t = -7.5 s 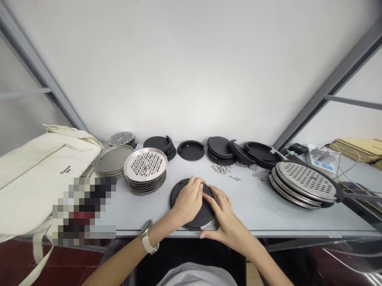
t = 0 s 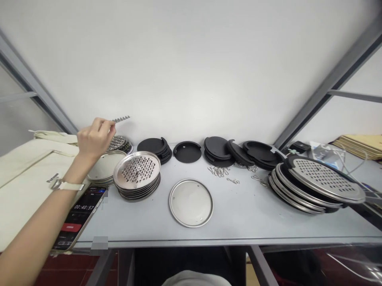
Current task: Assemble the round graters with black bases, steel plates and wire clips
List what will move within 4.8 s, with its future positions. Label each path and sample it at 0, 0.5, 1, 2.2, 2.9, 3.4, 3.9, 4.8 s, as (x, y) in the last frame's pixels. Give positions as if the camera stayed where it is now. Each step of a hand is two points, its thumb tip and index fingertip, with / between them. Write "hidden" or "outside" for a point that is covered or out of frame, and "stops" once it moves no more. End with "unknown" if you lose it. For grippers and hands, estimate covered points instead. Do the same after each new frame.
plain steel plate: (191, 202) (191, 202) (191, 202) (190, 203) (191, 203) (192, 205) (191, 203) (198, 211)
small perforated steel disc: (116, 121) (193, 209) (190, 202) (189, 202) (190, 202) (192, 204) (191, 202) (198, 209)
left hand: (114, 127)/(111, 124) (188, 229)/(194, 228) (182, 224)/(189, 222) (170, 200)/(173, 191) (170, 201)/(172, 191) (178, 215)/(180, 211) (209, 256)/(213, 231) (208, 242)/(202, 239)

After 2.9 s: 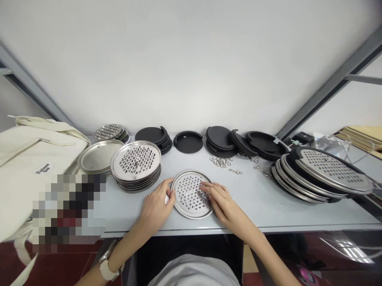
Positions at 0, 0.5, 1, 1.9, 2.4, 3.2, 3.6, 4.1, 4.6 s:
plain steel plate: (193, 194) (195, 196) (194, 194) (201, 202) (200, 202) (201, 204) (202, 205) stops
small perforated steel disc: (193, 193) (195, 195) (194, 194) (201, 200) (200, 201) (201, 202) (202, 205) stops
left hand: (172, 191)/(173, 182) (180, 206)/(182, 202) (214, 247)/(218, 222) (212, 231)/(205, 229) (209, 229)/(205, 233) (213, 232)/(207, 220) (212, 233)/(204, 188) (216, 240)/(205, 192) (215, 238)/(206, 192)
right hand: (212, 199)/(199, 190) (207, 186)/(199, 179) (203, 169)/(197, 167) (207, 185)/(205, 187) (207, 185)/(204, 188) (211, 179)/(208, 178) (203, 181)/(205, 182) (206, 185)/(205, 188) (213, 183)/(204, 184)

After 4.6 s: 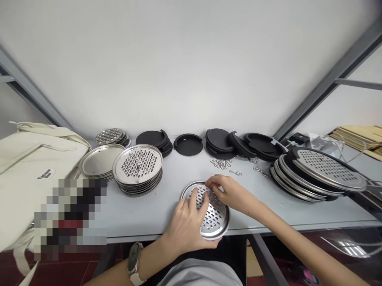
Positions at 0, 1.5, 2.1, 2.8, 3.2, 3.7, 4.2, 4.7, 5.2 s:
right hand: (214, 185)/(205, 186) (220, 192)/(210, 194) (224, 189)/(215, 188) (215, 191)/(211, 190) (211, 192)/(207, 191) (211, 192)/(207, 193) (210, 194)/(206, 196) (211, 196)/(207, 192) (214, 190)/(211, 184)

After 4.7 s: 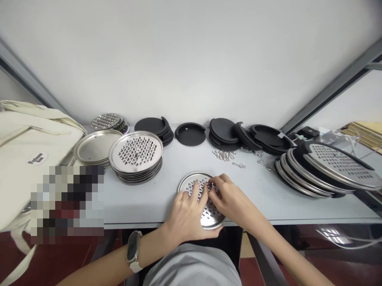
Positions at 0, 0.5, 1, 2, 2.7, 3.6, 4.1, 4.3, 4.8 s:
plain steel plate: (201, 200) (202, 197) (204, 196) (200, 192) stops
small perforated steel disc: (201, 199) (202, 197) (203, 195) (199, 190) (198, 189) (198, 189) (198, 189) (198, 189) hidden
rimmed perforated steel plate: (136, 151) (136, 151) (136, 151) (136, 151) (136, 151) (136, 150) (130, 145) (173, 164) (205, 187)
left hand: (219, 227)/(207, 184) (218, 224)/(208, 183) (197, 201)/(189, 184) (185, 204)/(182, 184) (142, 175)/(139, 168) (133, 175)/(136, 170) (122, 172)/(125, 164) (143, 196)/(148, 191) (182, 179)/(180, 185)
right hand: (212, 187)/(208, 183) (216, 182)/(212, 176) (212, 179)/(211, 173) (214, 173)/(212, 172) (215, 174)/(211, 171) (216, 174)/(212, 173) (216, 173)/(212, 169) (225, 170)/(219, 166) (237, 164)/(221, 167)

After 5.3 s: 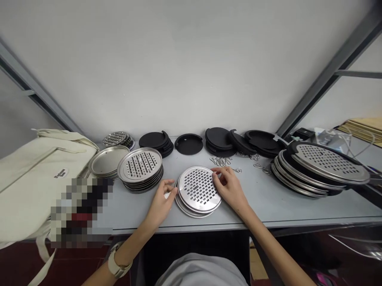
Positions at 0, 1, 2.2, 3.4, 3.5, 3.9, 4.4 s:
plain steel plate: (196, 199) (193, 195) (194, 191) (207, 178) (207, 177) (207, 178) (208, 180)
rimmed perforated steel plate: (199, 188) (194, 192) (196, 190) (211, 177) (210, 176) (208, 178) (210, 180)
round black base: (241, 143) (241, 143) (241, 143) (241, 143) (241, 143) (241, 143) (227, 140)
left hand: (178, 187)/(175, 183) (176, 193)/(174, 188) (179, 178)/(181, 178) (188, 133)/(189, 132) (199, 133)/(195, 133) (230, 129)/(220, 138) (241, 128)/(232, 130)
right hand: (214, 173)/(211, 172) (206, 177)/(201, 173) (197, 167)/(196, 171) (222, 160)/(219, 168) (222, 160)/(219, 169) stops

